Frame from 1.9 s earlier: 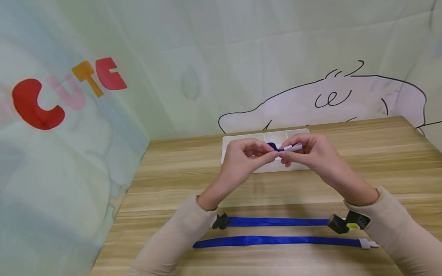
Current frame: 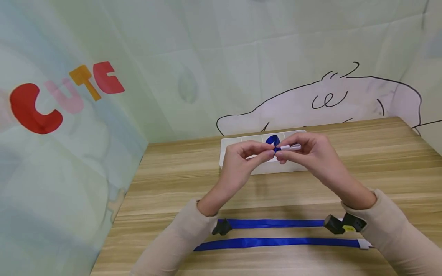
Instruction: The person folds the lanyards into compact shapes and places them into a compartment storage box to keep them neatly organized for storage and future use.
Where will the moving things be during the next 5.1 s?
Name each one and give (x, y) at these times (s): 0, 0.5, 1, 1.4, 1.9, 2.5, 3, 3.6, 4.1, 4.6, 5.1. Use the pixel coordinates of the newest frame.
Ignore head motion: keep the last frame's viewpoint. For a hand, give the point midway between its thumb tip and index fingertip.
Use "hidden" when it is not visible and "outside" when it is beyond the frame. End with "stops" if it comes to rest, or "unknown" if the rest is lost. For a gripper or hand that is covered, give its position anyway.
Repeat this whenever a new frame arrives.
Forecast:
left hand: (264, 151) (264, 152) (262, 152) (264, 152) (263, 151) (261, 151) (253, 152) (252, 158) (251, 156) (249, 152) (249, 157)
right hand: (268, 152) (268, 155) (267, 154) (269, 154) (271, 153) (276, 152) (285, 150) (291, 150) (291, 152) (288, 152) (286, 152)

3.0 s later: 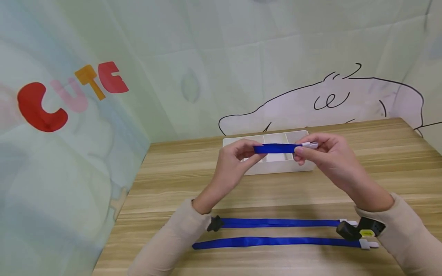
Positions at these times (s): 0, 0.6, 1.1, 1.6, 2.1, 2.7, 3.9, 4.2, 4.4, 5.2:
left hand: (255, 151) (254, 157) (253, 156) (251, 151) (251, 156) (250, 152) (254, 150) (256, 150) (258, 150) (265, 150)
right hand: (287, 149) (294, 149) (293, 151) (291, 152) (288, 152) (287, 151) (279, 152) (277, 151) (276, 152) (272, 151)

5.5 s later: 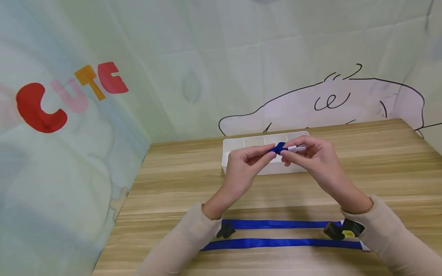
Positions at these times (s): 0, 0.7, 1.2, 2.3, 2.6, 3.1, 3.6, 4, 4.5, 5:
blue lanyard with white clip: (280, 147) (280, 146) (279, 149) (281, 155) (281, 157) (283, 157) (285, 151) (285, 146) stops

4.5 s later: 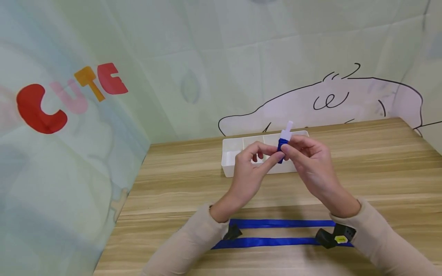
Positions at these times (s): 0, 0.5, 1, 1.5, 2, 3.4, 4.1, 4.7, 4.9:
blue lanyard with white clip: (283, 144) (283, 144) (286, 144) (290, 141) (291, 139) (291, 134) (286, 137) (280, 141) (279, 144)
left hand: (272, 152) (271, 150) (258, 144) (235, 139) (221, 136) (217, 145) stops
right hand: (274, 144) (274, 142) (278, 140) (282, 138) (283, 135) (281, 130) (277, 134) (271, 138) (269, 140)

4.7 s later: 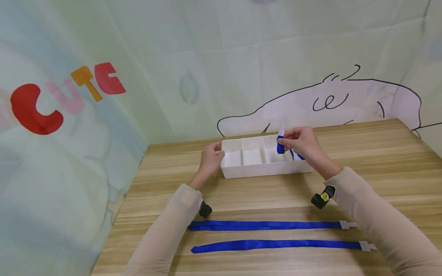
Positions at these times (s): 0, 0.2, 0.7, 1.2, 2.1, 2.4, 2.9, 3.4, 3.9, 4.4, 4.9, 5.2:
blue lanyard with white clip: (280, 143) (279, 145) (277, 147) (276, 149) (273, 155) (274, 156) (275, 159) (273, 159) (277, 155) stops
right hand: (271, 140) (269, 141) (267, 144) (266, 146) (261, 152) (263, 153) (265, 152) (267, 152) (265, 144) (272, 149) (286, 172) (299, 190)

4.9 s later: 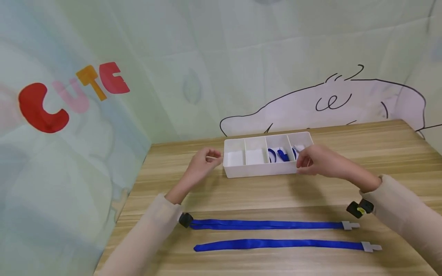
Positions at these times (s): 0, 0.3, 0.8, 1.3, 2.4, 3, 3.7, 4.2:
left hand: (214, 157) (217, 182) (208, 212) (204, 225) (188, 225) (188, 223) stops
right hand: (288, 171) (301, 189) (322, 214) (328, 224) (331, 225) (334, 224) stops

